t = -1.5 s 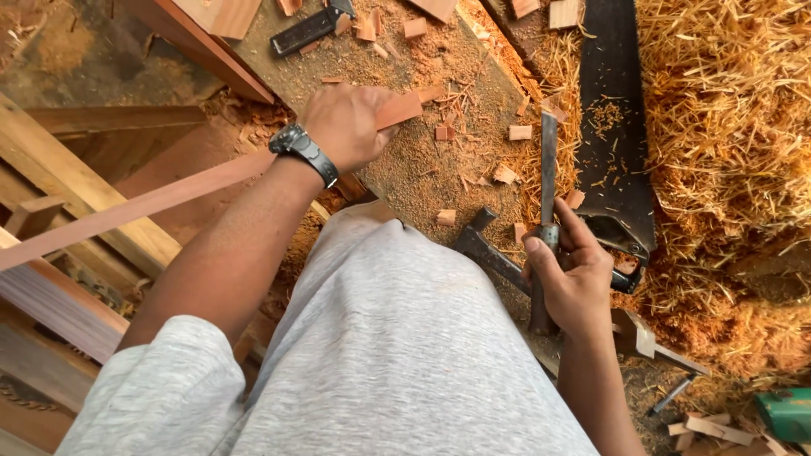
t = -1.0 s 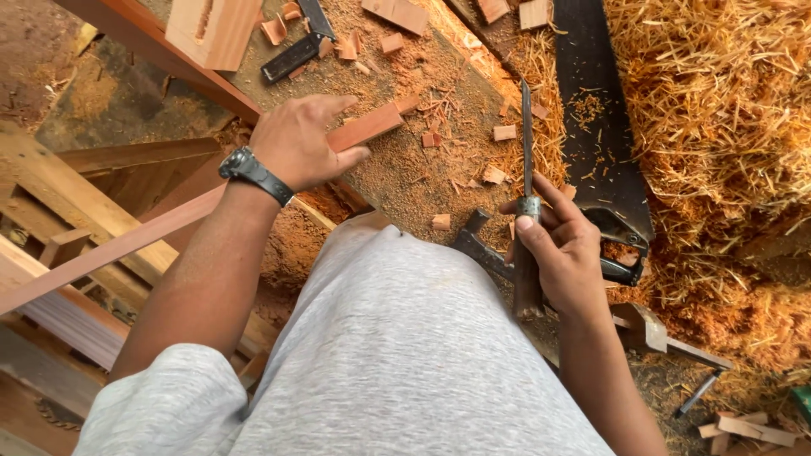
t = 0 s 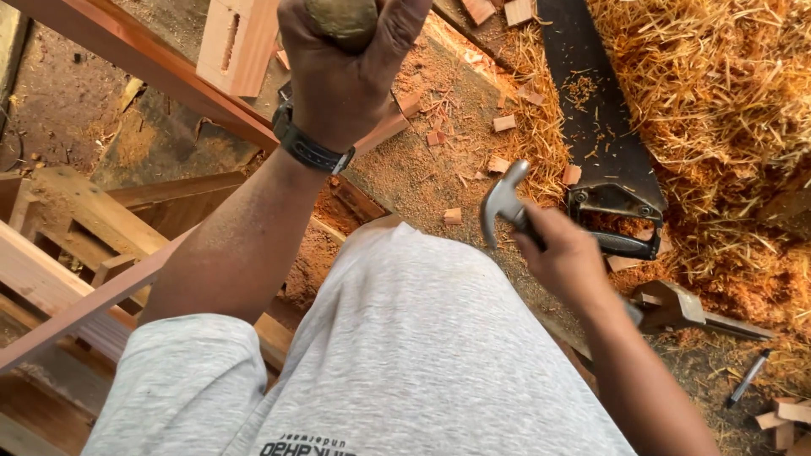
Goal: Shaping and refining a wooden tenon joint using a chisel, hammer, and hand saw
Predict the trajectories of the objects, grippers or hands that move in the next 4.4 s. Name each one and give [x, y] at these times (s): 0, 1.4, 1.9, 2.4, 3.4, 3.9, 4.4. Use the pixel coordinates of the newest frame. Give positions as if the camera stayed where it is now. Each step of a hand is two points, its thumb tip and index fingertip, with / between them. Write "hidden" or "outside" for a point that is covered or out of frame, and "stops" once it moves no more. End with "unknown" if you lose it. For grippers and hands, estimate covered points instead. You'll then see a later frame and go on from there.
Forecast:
wooden plank with tenon: [158, 262] [158, 262] [158, 262] [158, 262] [251, 213] [265, 209] [265, 209]
wide chisel with dark handle: [342, 22] outside [519, 10] [422, 70] [307, 142] [327, 131] [436, 192]
claw hammer: [532, 231] [706, 45] [660, 61] [580, 178] [533, 256] [531, 257] [527, 223]
left hand: outside/[414, 7] [553, 16]/outside [546, 21]/[519, 20] unknown
right hand: [519, 242]/[516, 200] [668, 50]/outside [628, 27]/[647, 30] [566, 198]/[584, 143] [517, 252]/[533, 229] [519, 253]/[535, 233] [493, 244]/[505, 207]

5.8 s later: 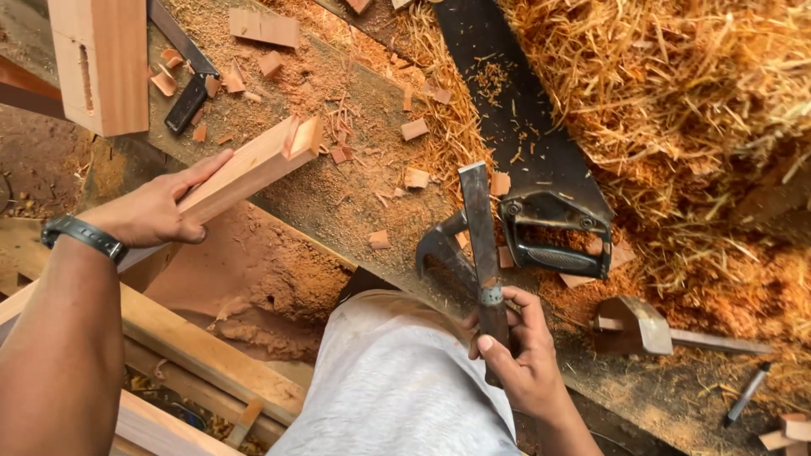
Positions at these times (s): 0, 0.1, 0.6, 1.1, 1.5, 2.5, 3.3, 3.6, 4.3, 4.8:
wooden plank with tenon: [209, 199] [209, 198] [158, 223] [118, 244] [142, 249] [151, 246] [143, 250] [138, 257] [138, 262] [137, 255]
wide chisel with dark handle: [488, 279] [486, 268] [467, 244] [397, 267] [372, 280] [366, 274] [365, 269] [364, 260] [367, 279] [366, 266]
left hand: [195, 234]/[232, 150] [195, 235]/[232, 151] [208, 239]/[233, 149] [220, 244]/[231, 153] [236, 255]/[236, 162] stops
right hand: [481, 338]/[492, 295] [480, 328]/[493, 285] [461, 325]/[489, 256] [396, 352]/[417, 293] [376, 351]/[386, 307] [373, 345]/[376, 298] [375, 338]/[377, 291] stops

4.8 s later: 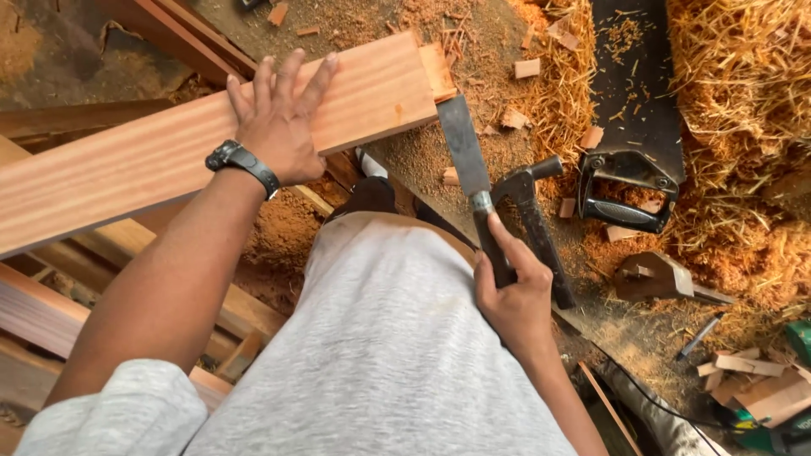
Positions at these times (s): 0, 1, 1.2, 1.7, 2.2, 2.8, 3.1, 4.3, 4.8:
wide chisel with dark handle: [479, 194] [477, 191] [475, 186] [477, 187] [474, 187] [475, 181] [470, 163] [468, 150] [471, 167]
right hand: [481, 259]/[494, 215] [478, 252]/[490, 209] [477, 248]/[490, 207] [476, 251]/[489, 206] [478, 248]/[488, 208] [474, 245]/[486, 200] [473, 231]/[482, 188] [469, 222]/[477, 179] [468, 225]/[480, 179]

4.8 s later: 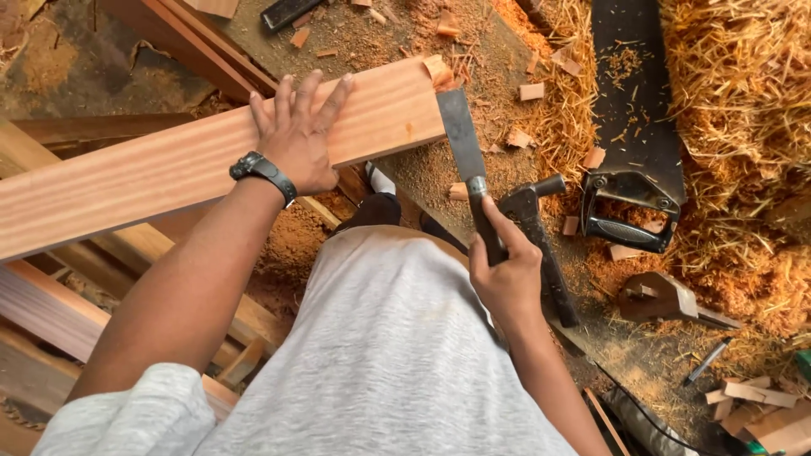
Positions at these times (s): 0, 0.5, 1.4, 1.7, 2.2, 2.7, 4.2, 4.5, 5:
wide chisel with dark handle: [475, 179] [468, 163] [483, 213] [482, 204] [478, 186] [471, 163] [474, 175] [473, 176] [472, 167]
right hand: [471, 235]/[484, 190] [467, 225]/[479, 181] [483, 269]/[497, 232] [483, 262]/[493, 221] [477, 244]/[488, 203] [476, 231]/[483, 189] [475, 228]/[485, 187] [476, 229]/[484, 188] [471, 224]/[480, 183]

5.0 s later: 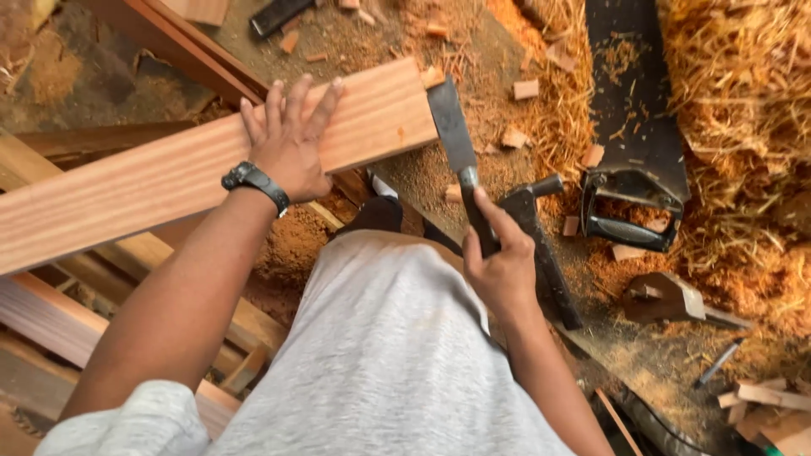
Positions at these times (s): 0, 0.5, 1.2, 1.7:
wooden plank with tenon: [209, 165] [208, 165] [209, 171] [230, 136]
wide chisel with dark handle: [465, 171] [461, 160] [476, 139] [578, 194]
left hand: [319, 184]/[337, 85] [318, 185]/[336, 84] [315, 185]/[335, 85] [296, 159]/[341, 64]
right hand: [465, 229]/[473, 187] [464, 223]/[473, 179] [473, 202]/[488, 160] [556, 255]/[588, 222]

